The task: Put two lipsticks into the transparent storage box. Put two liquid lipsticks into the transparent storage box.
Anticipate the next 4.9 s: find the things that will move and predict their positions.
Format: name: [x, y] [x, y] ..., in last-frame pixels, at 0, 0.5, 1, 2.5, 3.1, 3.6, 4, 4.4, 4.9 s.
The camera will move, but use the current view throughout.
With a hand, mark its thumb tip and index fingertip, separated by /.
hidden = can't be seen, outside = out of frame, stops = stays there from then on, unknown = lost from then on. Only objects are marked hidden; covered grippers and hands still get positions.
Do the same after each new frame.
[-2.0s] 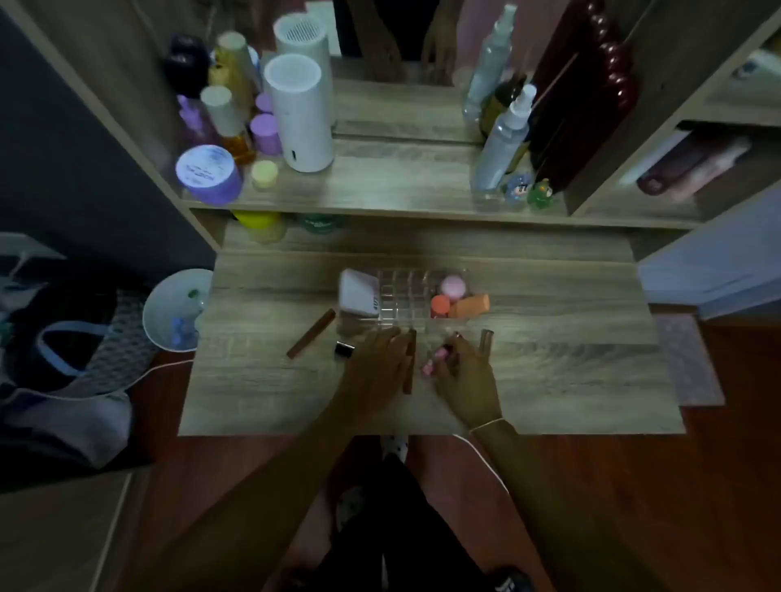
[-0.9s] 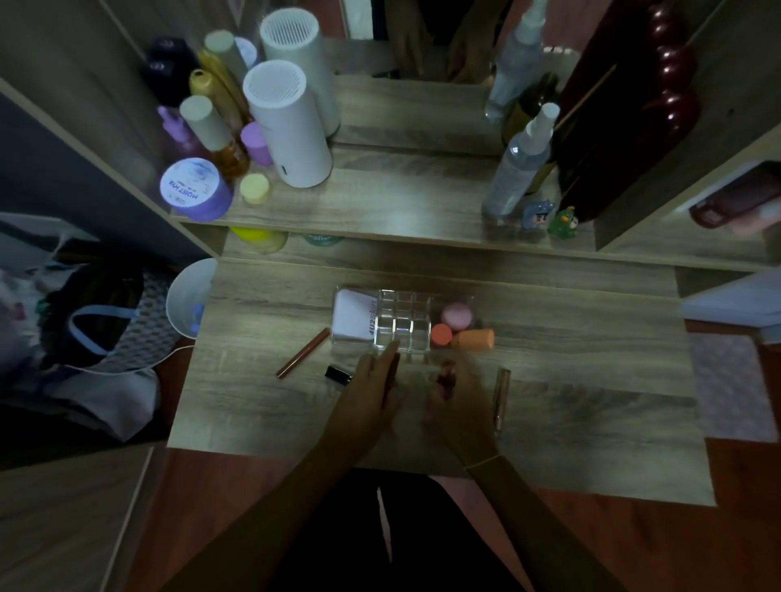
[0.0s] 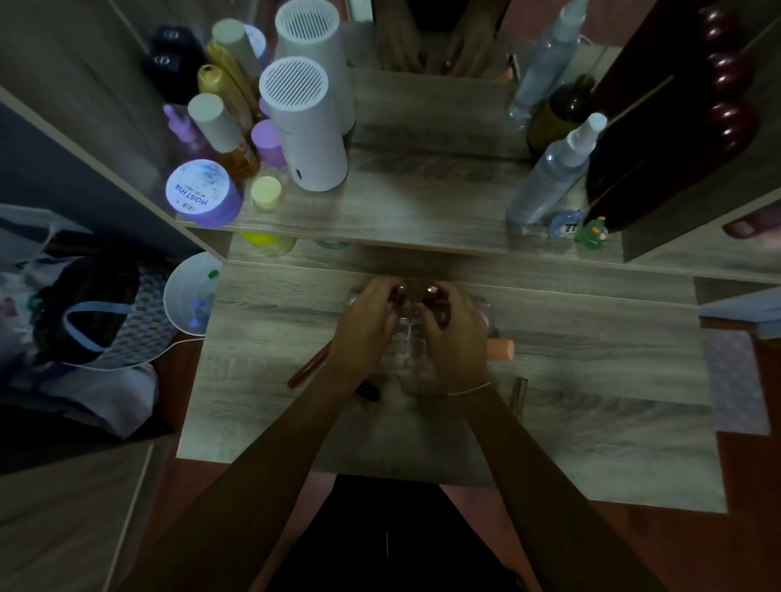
slim bronze lipstick: [402, 332] [399, 303] stops
reddish-brown liquid lipstick: [311, 364] [311, 364] [311, 364] [311, 364] [316, 361] [320, 356] [308, 353] [336, 327] [378, 312]
gold liquid lipstick: [519, 403] [519, 403] [519, 403] [519, 403] [514, 407] [486, 411] [444, 420] [434, 384] [458, 326]
right hand: [421, 306]/[427, 287] [427, 321]/[427, 303] [422, 324]/[424, 300] [461, 420]/[474, 397] [485, 428]/[520, 395] [467, 425]/[507, 403] [421, 426]/[434, 424] [422, 403]/[424, 375] [446, 340]/[450, 329]

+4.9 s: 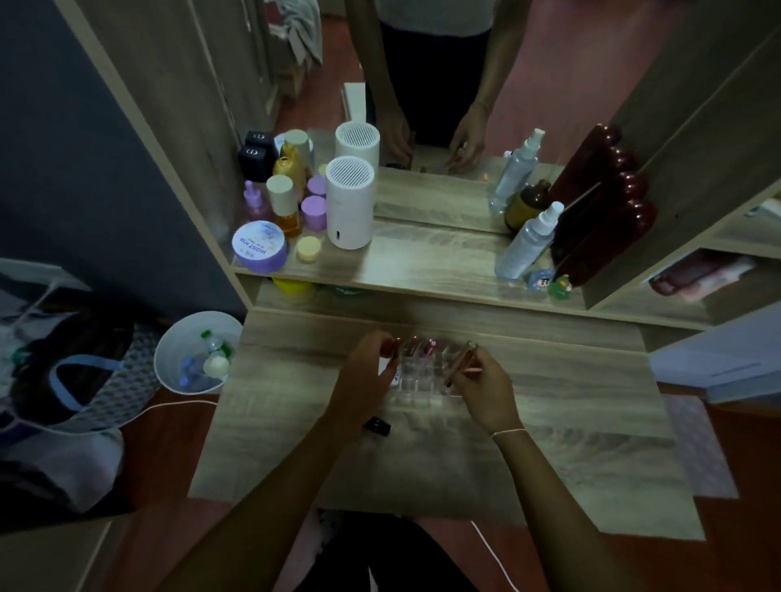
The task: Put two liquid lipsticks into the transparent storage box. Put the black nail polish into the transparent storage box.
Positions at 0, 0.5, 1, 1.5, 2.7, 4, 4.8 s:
reddish-brown liquid lipstick: [390, 349] [397, 351] [402, 359] [404, 357] stops
gold liquid lipstick: [460, 364] [467, 339] [452, 345] stops
black nail polish: [377, 426] [377, 426] [377, 426] [377, 426] [364, 423] [431, 367] [429, 366]
left hand: [400, 349]/[396, 347] [404, 357]/[403, 349] [408, 364]/[407, 359] [403, 366]/[404, 361] [328, 423]/[321, 379] [396, 439]/[392, 400] [397, 439]/[394, 397]
right hand: [451, 376]/[453, 366] [449, 349]/[456, 338] [446, 358]/[446, 340] [445, 359]/[447, 338] [362, 429]/[365, 405] [426, 377]/[432, 359] [429, 379]/[432, 360]

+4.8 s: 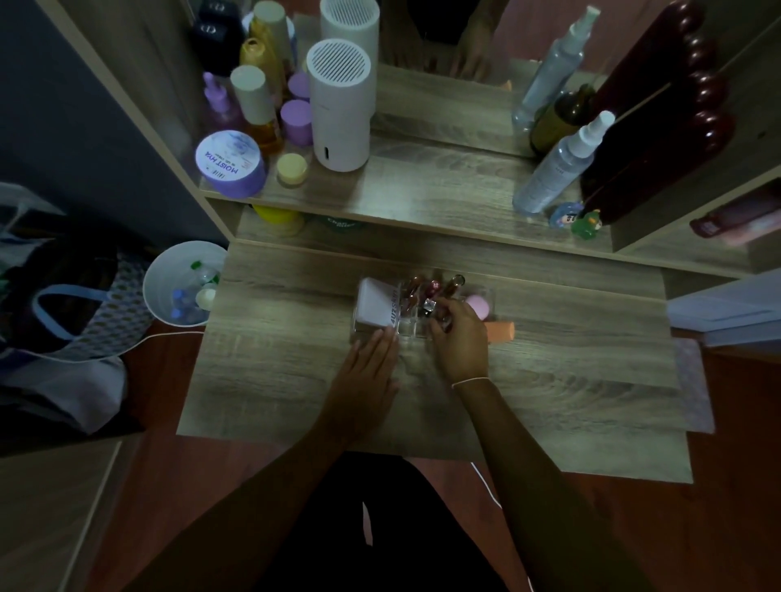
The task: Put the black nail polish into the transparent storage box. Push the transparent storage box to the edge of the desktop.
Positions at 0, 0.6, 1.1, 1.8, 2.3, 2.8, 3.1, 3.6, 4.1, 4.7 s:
clear plastic storage box: [419, 312] [419, 312] [419, 312] [419, 312] [419, 312] [419, 312] [419, 312] [419, 312] [423, 313] [432, 322]
left hand: [397, 381]/[393, 340] [397, 328]/[393, 308] [401, 331]/[403, 297] [400, 343]/[404, 304] [401, 346]/[404, 309] [394, 344]/[383, 303] [378, 359]/[351, 322] [374, 349]/[341, 303] [371, 338]/[352, 301] [383, 348]/[364, 306]
right hand: [431, 322]/[435, 303] [424, 314]/[434, 305] [430, 320]/[437, 301] [431, 313]/[434, 303] [419, 318]/[427, 307] [433, 339]/[442, 313] [415, 377]/[443, 342] [471, 360]/[512, 337] [464, 348]/[482, 333] [471, 359]/[489, 346]

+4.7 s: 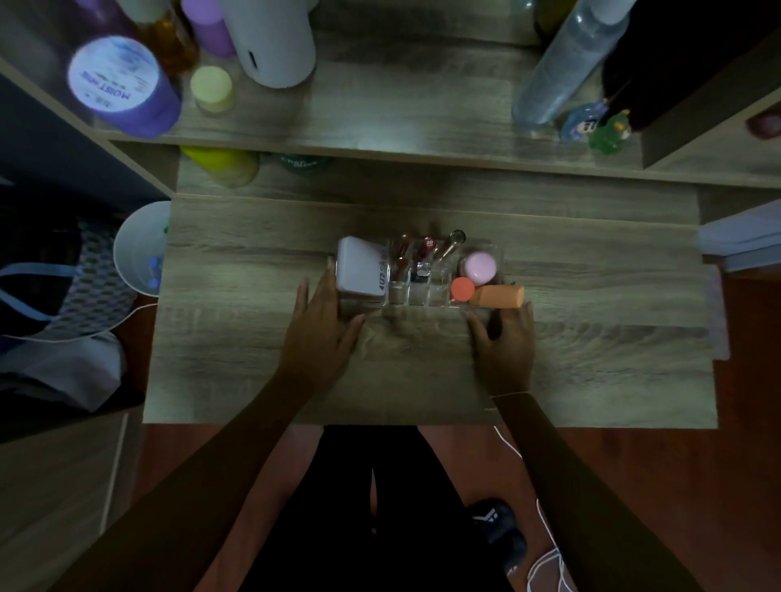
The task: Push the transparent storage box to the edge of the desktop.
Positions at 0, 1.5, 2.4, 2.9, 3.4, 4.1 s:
clear plastic storage box: [419, 276] [602, 276] [618, 256] [625, 254] stops
left hand: [364, 310]/[337, 263] [521, 313]/[502, 271] [533, 302]/[517, 253] [544, 304]/[527, 251] [538, 326]/[521, 276] [538, 327]/[529, 277]
right hand: [468, 313]/[488, 296] [624, 319]/[654, 298] [640, 294]/[668, 270] [649, 293]/[678, 271] [639, 311]/[670, 291] [639, 310]/[675, 292]

